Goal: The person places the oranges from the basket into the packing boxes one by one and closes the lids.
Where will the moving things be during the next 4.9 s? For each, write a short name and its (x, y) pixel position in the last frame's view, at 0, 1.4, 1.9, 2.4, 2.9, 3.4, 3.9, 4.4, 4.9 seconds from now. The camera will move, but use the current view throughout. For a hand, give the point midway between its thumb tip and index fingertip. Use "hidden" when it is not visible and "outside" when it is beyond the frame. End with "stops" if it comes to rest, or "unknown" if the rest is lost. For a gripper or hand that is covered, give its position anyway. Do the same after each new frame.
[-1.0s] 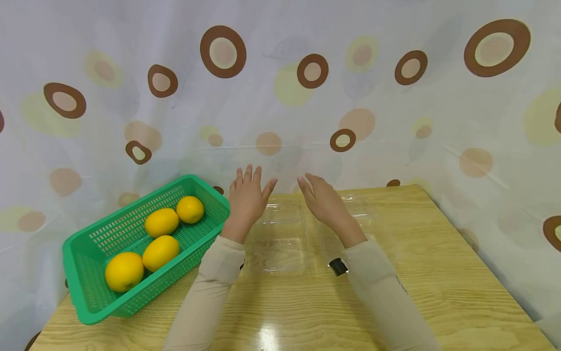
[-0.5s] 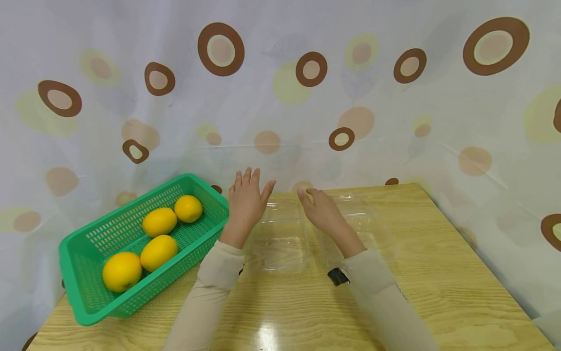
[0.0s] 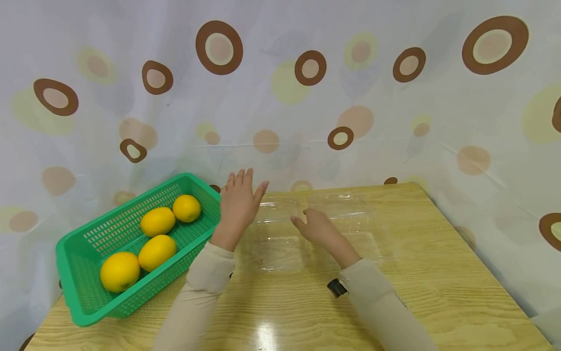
orange: (157, 253) (157, 253) (157, 253) (157, 253) (157, 253) (163, 252) (166, 249) (174, 246) (178, 244)
left hand: (266, 176) (224, 188) (205, 204) (184, 232) (174, 241) (182, 241) (186, 240) (192, 238) (196, 239)
right hand: (305, 213) (311, 234) stops

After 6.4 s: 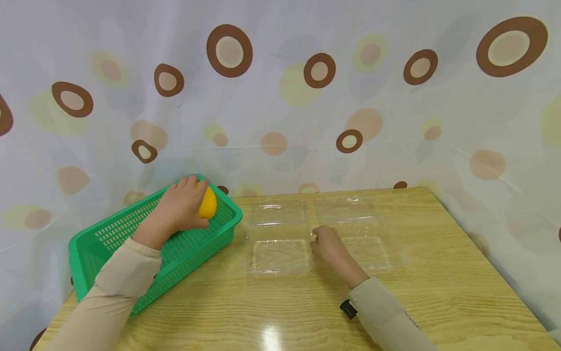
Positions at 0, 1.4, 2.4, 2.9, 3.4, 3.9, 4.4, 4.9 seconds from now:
orange: (203, 203) (288, 239) (298, 245) (298, 245) (294, 245) (284, 247) stops
left hand: (217, 200) (297, 237) (305, 242) (306, 241) (305, 239) (292, 235) (265, 209) (232, 195)

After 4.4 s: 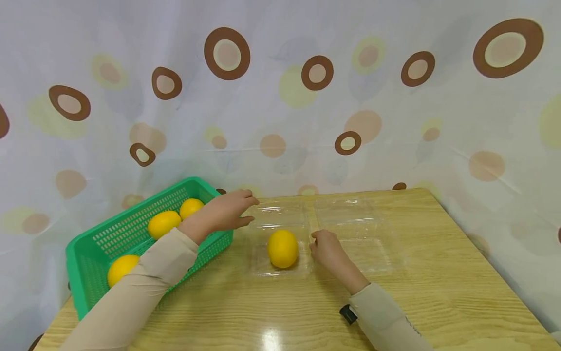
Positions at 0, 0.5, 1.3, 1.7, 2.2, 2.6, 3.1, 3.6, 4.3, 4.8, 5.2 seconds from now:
orange: (192, 209) (192, 209) (192, 209) (197, 214) (197, 217) (201, 219) (203, 213) (206, 202) (228, 188) (255, 216) (260, 236)
left hand: (263, 212) (231, 197) (211, 205) (207, 208) (208, 209) (214, 212) (216, 209) (219, 198) (240, 187) (265, 217) (271, 234)

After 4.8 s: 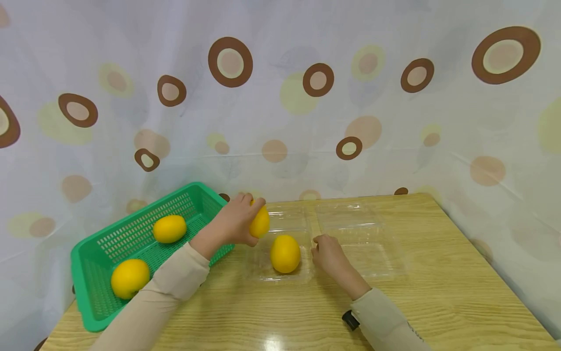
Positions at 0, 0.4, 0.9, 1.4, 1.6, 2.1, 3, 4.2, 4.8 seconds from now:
orange: (257, 219) (262, 240) (265, 247) (268, 253) stops
left hand: (267, 221) (273, 238) (276, 244) (279, 250) (279, 252) (280, 251) (275, 234) (263, 229) (262, 227)
right hand: (319, 243) (319, 243) (320, 243) (320, 244) (320, 243) (320, 243) (319, 236) (314, 226) (317, 222)

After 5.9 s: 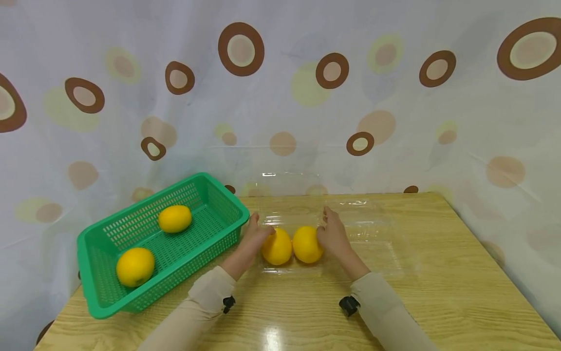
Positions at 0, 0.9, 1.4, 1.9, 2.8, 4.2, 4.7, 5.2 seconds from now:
left hand: (271, 219) (263, 208) (268, 220) (268, 235) (266, 246) (263, 259) stops
right hand: (328, 215) (334, 204) (329, 215) (325, 231) (330, 246) (327, 249) stops

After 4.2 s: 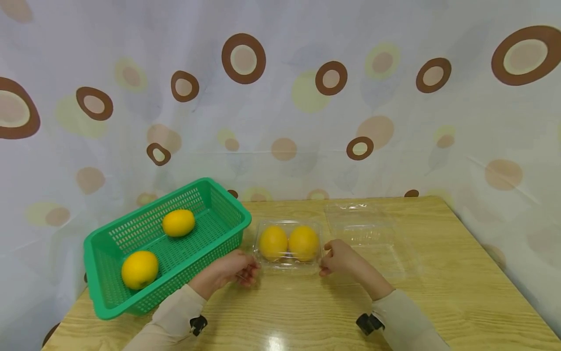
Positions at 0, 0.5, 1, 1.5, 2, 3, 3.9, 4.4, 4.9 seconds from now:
clear plastic clamshell box: (288, 246) (289, 245) (288, 245) (285, 243) (278, 242) stops
left hand: (265, 262) (264, 262) (264, 263) (261, 261) (255, 260) (255, 258) (248, 268) (246, 272) (237, 266)
right hand: (328, 252) (327, 253) (326, 253) (324, 250) (316, 247) (328, 243) (410, 237) (409, 243) (401, 241)

